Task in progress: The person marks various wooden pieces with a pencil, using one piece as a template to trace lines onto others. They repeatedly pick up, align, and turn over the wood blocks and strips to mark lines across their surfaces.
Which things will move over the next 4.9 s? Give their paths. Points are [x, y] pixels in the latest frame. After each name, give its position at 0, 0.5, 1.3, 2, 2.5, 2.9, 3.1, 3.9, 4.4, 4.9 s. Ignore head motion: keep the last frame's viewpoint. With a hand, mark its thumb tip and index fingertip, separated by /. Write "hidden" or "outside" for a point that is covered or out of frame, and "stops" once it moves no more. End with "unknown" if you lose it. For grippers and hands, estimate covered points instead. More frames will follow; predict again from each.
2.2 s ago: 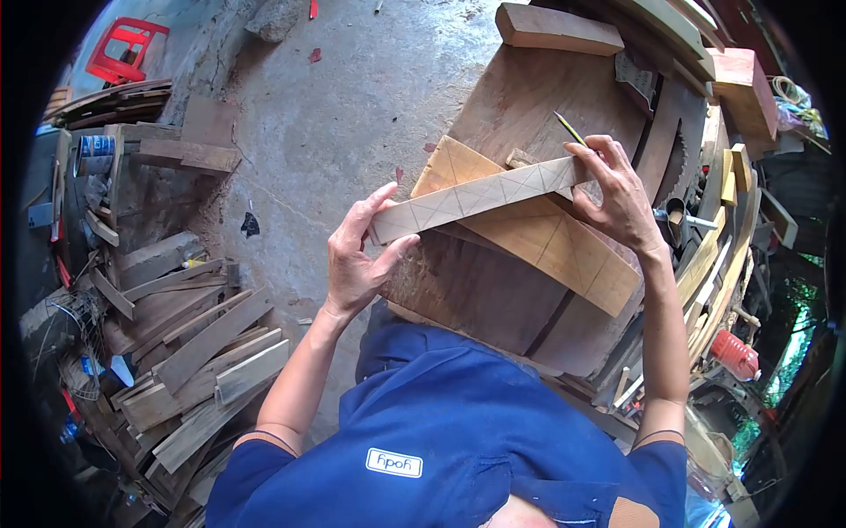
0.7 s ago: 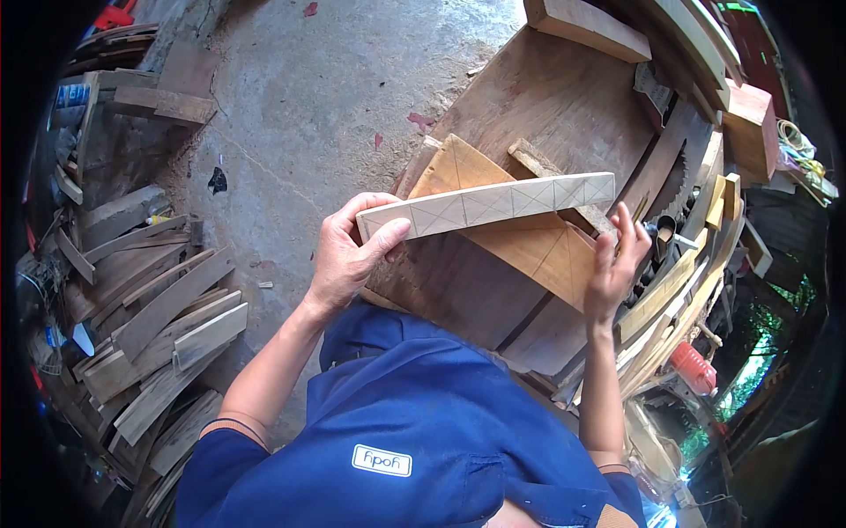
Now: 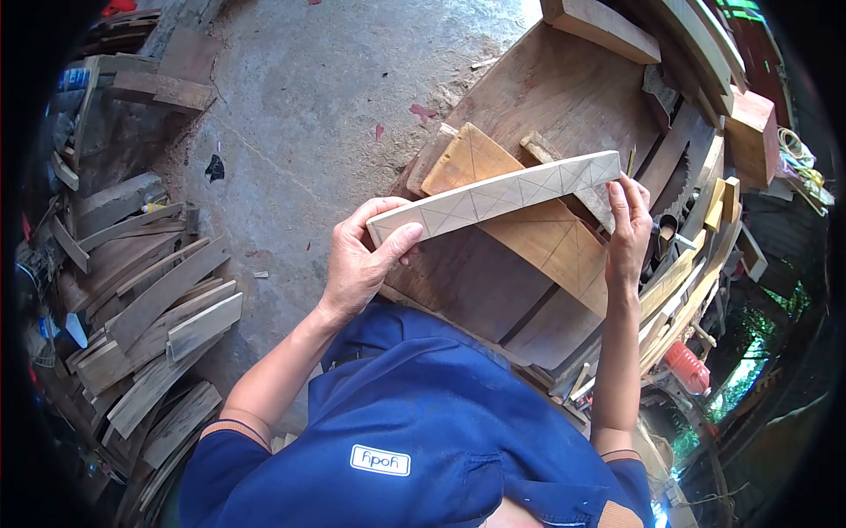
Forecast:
yellow and black pencil: [631, 166] [629, 170] [629, 179] [661, 203] [651, 188] [516, 168] [477, 164] [461, 160] [565, 150] [560, 157]
left hand: [418, 228]/[416, 211] [418, 224]/[414, 209] [419, 217]/[414, 204] [421, 214]/[420, 206] stops
right hand: [614, 186]/[612, 171] [609, 189]/[611, 174] [607, 196]/[612, 179] [633, 203]/[661, 182] [646, 193]/[647, 165] [519, 162]/[515, 158] [466, 164]/[474, 157] [454, 162]/[461, 152] [553, 148]/[560, 144] [547, 157]/[555, 151]

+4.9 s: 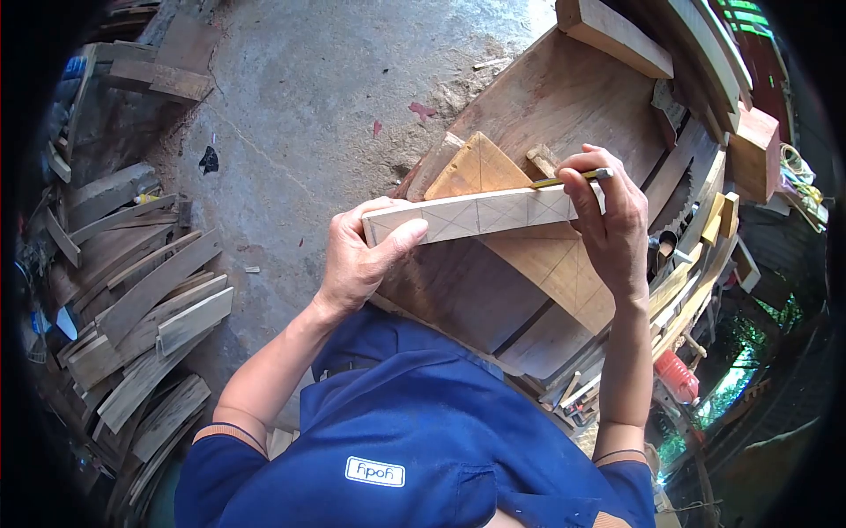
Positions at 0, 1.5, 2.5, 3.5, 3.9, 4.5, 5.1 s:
narrow pale wooden strip with pencil lines: [498, 211] [507, 262] [523, 285] [525, 284] [526, 286] [510, 277] [513, 277]
yellow and black pencil: [571, 178] [626, 250] [519, 366] [520, 348] [525, 348] [578, 373] [575, 247]
left hand: [422, 226]/[420, 223] [421, 253]/[421, 250] [514, 240]/[502, 144] [515, 231]/[530, 147] [514, 229]/[528, 148] [511, 253]/[531, 150] [511, 254]/[534, 152]
right hand: [558, 178]/[565, 171] [611, 249]/[620, 237] [506, 354]/[542, 346] [508, 342]/[544, 331] [513, 343]/[549, 332] [572, 363]/[582, 348] [578, 252]/[575, 229]

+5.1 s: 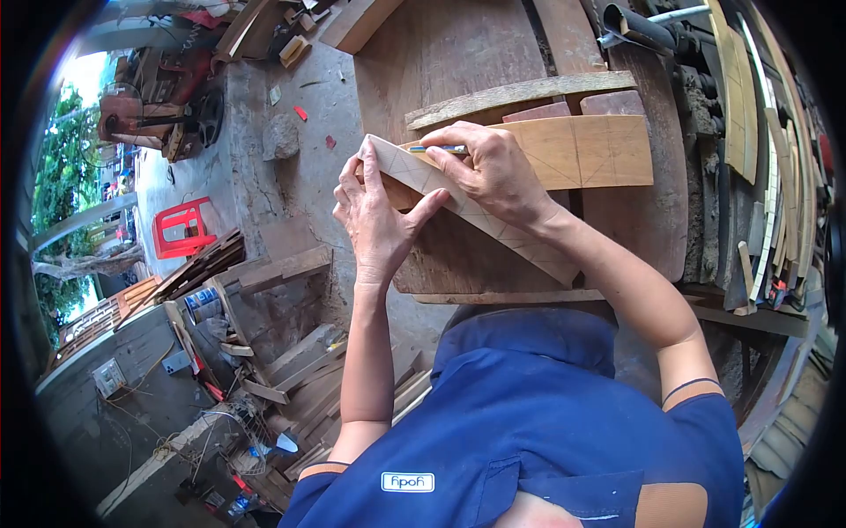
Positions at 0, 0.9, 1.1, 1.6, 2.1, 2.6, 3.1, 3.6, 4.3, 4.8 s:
narrow pale wooden strip with pencil lines: [473, 209] [472, 206] [473, 206] [474, 204] [474, 206] [474, 204] [473, 180] [635, 141] [574, 199] [534, 198]
wide yellow-brown board with pencil lines: [525, 149] [525, 149] [525, 149] [525, 149] [525, 149] [525, 149] [525, 149] [497, 147] [482, 158] [478, 167]
yellow and black pencil: [436, 149] [489, 187] [520, 207] [513, 203] [414, 144] [554, 215] hidden hidden hidden hidden
right hand: [431, 152]/[425, 141] [482, 193]/[480, 180] [515, 213]/[513, 202] [508, 208]/[503, 197] [408, 149]/[409, 139] [549, 217]/[553, 211] [539, 249]/[552, 210] [644, 235]/[664, 207] [666, 247]/[662, 204] [637, 179]/[601, 141]

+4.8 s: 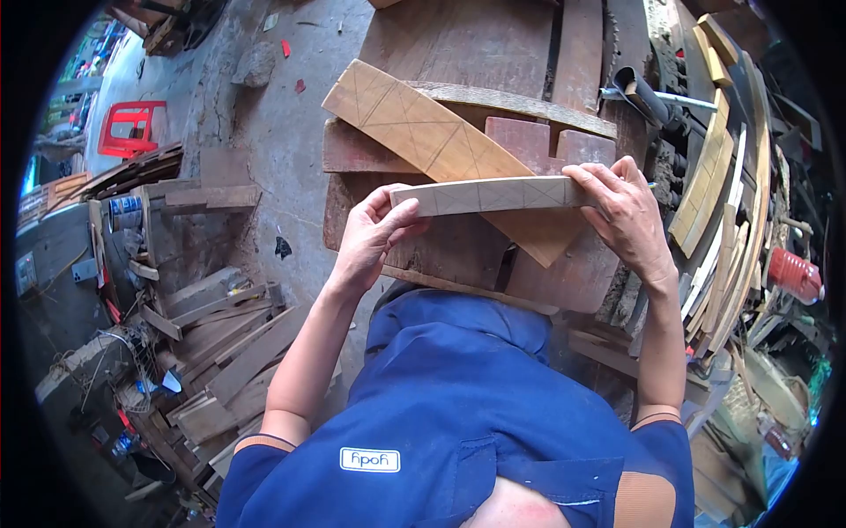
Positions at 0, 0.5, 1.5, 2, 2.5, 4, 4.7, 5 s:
yellow and black pencil: hidden hidden hidden hidden hidden [641, 122] [455, 147] [445, 145]
left hand: [411, 201]/[415, 190] [409, 191]/[419, 183] [416, 192]/[420, 184] [416, 192]/[419, 184] [420, 193]/[424, 189] [423, 191]/[432, 189] stops
right hand: [589, 212]/[571, 169] [606, 211]/[590, 166] [602, 212]/[590, 167] [603, 210]/[588, 164] [604, 210]/[587, 163] [671, 104]/[627, 96] [436, 141]/[439, 153] [425, 143]/[433, 152]

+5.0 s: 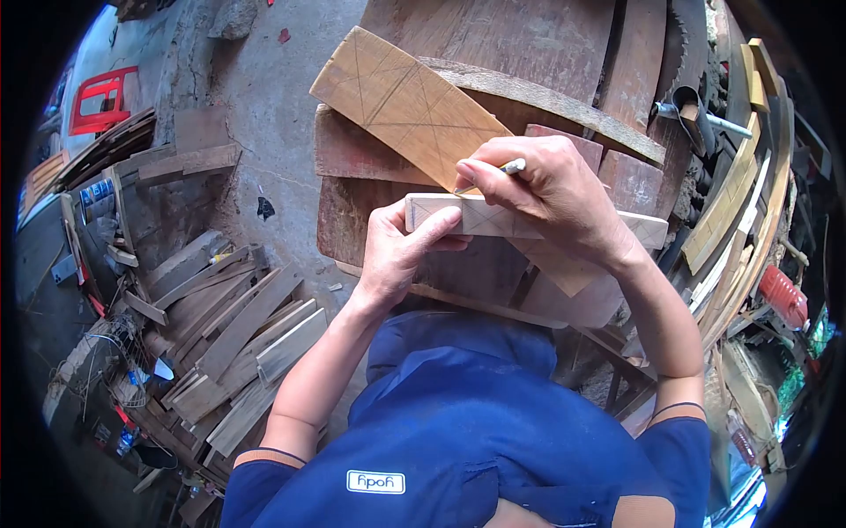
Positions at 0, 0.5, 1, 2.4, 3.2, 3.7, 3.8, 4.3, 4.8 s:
narrow pale wooden strip with pencil lines: [529, 222] [539, 220] [538, 220] [555, 240] [675, 269] [627, 250] [612, 244] [614, 233] [609, 224]
wide yellow-brown board with pencil lines: [457, 143] [457, 143] [457, 143] [457, 143] [487, 159] [493, 148] [501, 155] [526, 172] [526, 172]
yellow and black pencil: [492, 176] [596, 188] [618, 192] [678, 252] [657, 355] [641, 336] [634, 328] [638, 303] [640, 299]
left hand: [453, 211]/[459, 206] [452, 210]/[457, 206] [449, 212]/[455, 204] [450, 218]/[457, 213] [491, 223]/[548, 148] [512, 212]/[521, 120] [520, 219]/[541, 124] [561, 204]/[580, 131] unknown
right hand: [467, 174]/[471, 177] [575, 171]/[585, 192] [605, 171]/[604, 195] [654, 234]/[666, 240] [640, 343]/[662, 329] [627, 326]/[652, 311] [623, 319]/[649, 302] [630, 296]/[654, 274] [631, 294]/[657, 268]

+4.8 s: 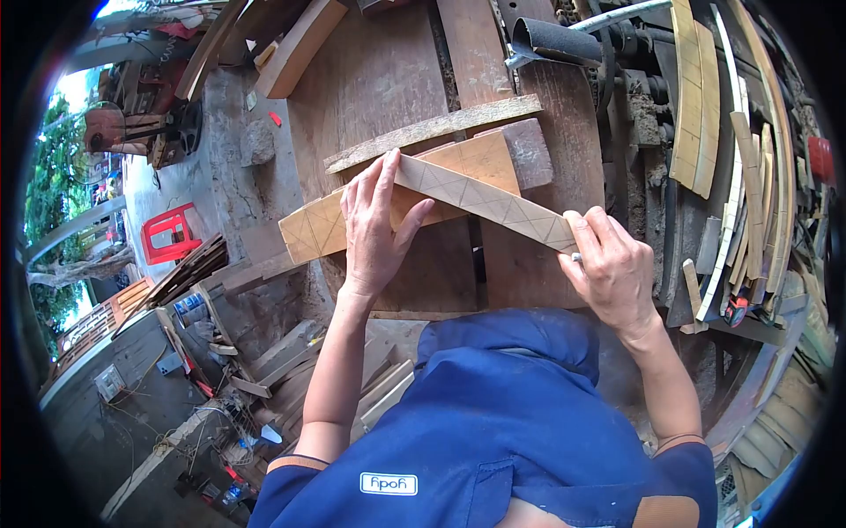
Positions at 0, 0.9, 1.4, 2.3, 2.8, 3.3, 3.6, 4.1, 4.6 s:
narrow pale wooden strip with pencil lines: [489, 202] [491, 206] [495, 207] [498, 212] [500, 215] [504, 215] [507, 215] [513, 215] [514, 215]
yellow and black pencil: [576, 256] [571, 267] [568, 265] [579, 160] [450, 156] [486, 178] [486, 169] [519, 185] [566, 201]
right hand: [570, 256]/[572, 215] [568, 263]/[571, 216] [566, 260]/[572, 219] [571, 147]/[547, 139] [441, 162]/[440, 153] [476, 184]/[478, 173] [478, 169]/[478, 164] [508, 187]/[512, 179] [564, 194]/[563, 195]

